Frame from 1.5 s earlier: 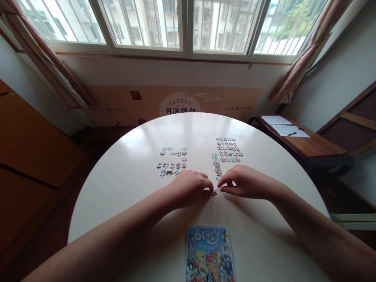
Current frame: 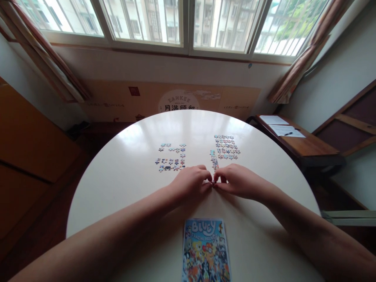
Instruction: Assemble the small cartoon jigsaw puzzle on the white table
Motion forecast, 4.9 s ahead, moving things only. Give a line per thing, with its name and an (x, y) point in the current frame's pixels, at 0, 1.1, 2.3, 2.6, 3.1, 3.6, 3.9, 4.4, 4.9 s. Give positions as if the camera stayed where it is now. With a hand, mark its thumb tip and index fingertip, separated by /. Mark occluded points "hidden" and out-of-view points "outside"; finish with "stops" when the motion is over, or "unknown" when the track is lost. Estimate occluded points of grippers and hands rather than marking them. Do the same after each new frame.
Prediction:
purple multicolored puzzle piece: (213, 184) (217, 179) (217, 177) (217, 177) (220, 180) stops
left hand: (209, 185)/(211, 184) (212, 181)/(215, 178) (212, 181)/(216, 178) (212, 181)/(216, 178) (211, 181)/(216, 178) (216, 183)/(223, 177) (215, 183)/(223, 176) (189, 157)/(193, 159) (163, 139)/(166, 144)
right hand: (218, 185)/(217, 186) (220, 179)/(222, 182) (221, 179)/(220, 184) (220, 179)/(220, 184) (227, 167)/(222, 168) (229, 174)/(226, 176) stops

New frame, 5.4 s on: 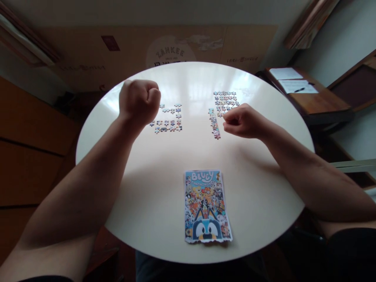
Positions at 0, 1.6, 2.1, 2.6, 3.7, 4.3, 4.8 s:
dark purple corner puzzle piece: hidden (169, 125) (169, 124) (168, 123) (191, 135) (198, 144) (207, 145)
left hand: (154, 95)/(151, 105) (147, 108)/(154, 115) (167, 122)/(171, 122) (166, 125)/(171, 128) (185, 138)/(190, 137) (194, 144)/(193, 145) (203, 146)/(205, 146)

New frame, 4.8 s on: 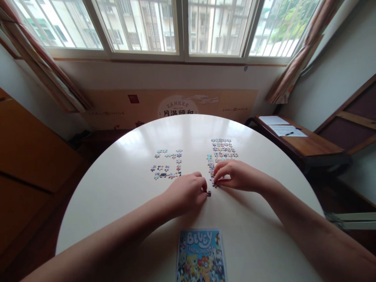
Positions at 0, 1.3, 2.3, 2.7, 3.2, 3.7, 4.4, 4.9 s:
dark purple corner puzzle piece: (208, 193) (215, 190) stops
left hand: (204, 195)/(206, 194) (209, 188)/(208, 192) (211, 188)/(212, 190) (210, 187)/(209, 192) (205, 190)/(209, 193) (205, 191)/(208, 193) (188, 183)/(195, 191) (160, 153)/(165, 158)
right hand: (218, 184)/(214, 187) (219, 175)/(219, 177) (226, 189)/(239, 189) (225, 190)/(241, 193) (223, 189)/(241, 196) (220, 185)/(238, 196) (237, 161)/(227, 162) (243, 162)/(233, 161)

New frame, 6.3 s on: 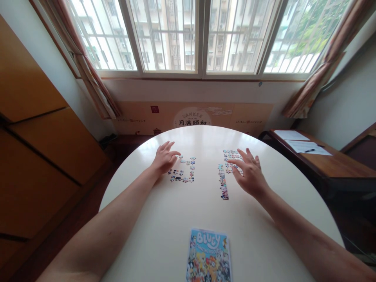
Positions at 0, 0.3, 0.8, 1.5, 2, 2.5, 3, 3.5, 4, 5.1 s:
light blue patterned puzzle piece: (183, 161) (183, 162) (187, 159) (201, 154) (208, 165) (210, 166) (210, 165) (215, 164) stops
left hand: (175, 156)/(181, 156) (177, 159)/(183, 162) (182, 159)/(187, 159) (199, 153)/(201, 154) (206, 162)/(208, 160) (209, 166)/(209, 164) (208, 165)/(210, 165) (213, 164)/(213, 164) (213, 162)/(215, 164) (174, 142)/(179, 142)
right hand: (234, 168)/(228, 163) (230, 169)/(224, 165) (228, 170)/(222, 167) (228, 171)/(221, 167) (228, 165)/(217, 162) (226, 167)/(219, 166) (224, 168)/(218, 168) (223, 167)/(218, 168) (223, 168)/(218, 167) (226, 169)/(217, 165)

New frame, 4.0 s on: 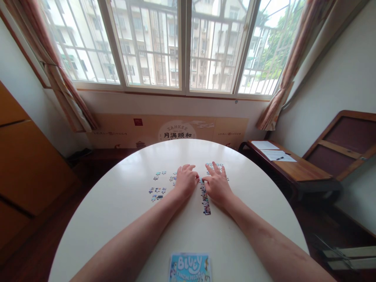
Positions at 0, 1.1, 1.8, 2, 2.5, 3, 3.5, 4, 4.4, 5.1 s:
light blue edge puzzle piece: (164, 172) (164, 172) (163, 174) (163, 175) (163, 175) (166, 173) (195, 179) stops
left hand: (197, 178)/(199, 179) (157, 159)/(163, 158) (161, 173)/(164, 173) (162, 173)/(164, 174) (163, 176)/(164, 175) (166, 173)/(166, 173) (194, 179)/(196, 178) stops

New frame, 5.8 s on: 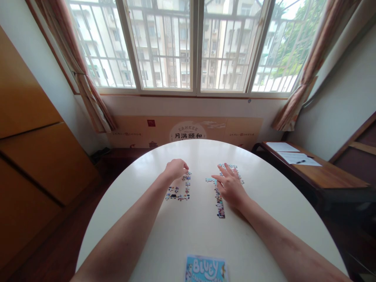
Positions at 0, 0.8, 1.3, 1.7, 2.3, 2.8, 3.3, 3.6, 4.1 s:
light blue edge puzzle piece: (189, 172) (195, 168) (205, 179) (206, 179) (207, 180) (206, 179) (203, 180) stops
left hand: (186, 171)/(188, 171) (193, 170)/(194, 170) (201, 179)/(204, 178) (202, 178)/(204, 178) (203, 179)/(205, 179) (203, 178)/(205, 180) (176, 153)/(177, 153) (166, 170)/(169, 168) (169, 175)/(172, 173)

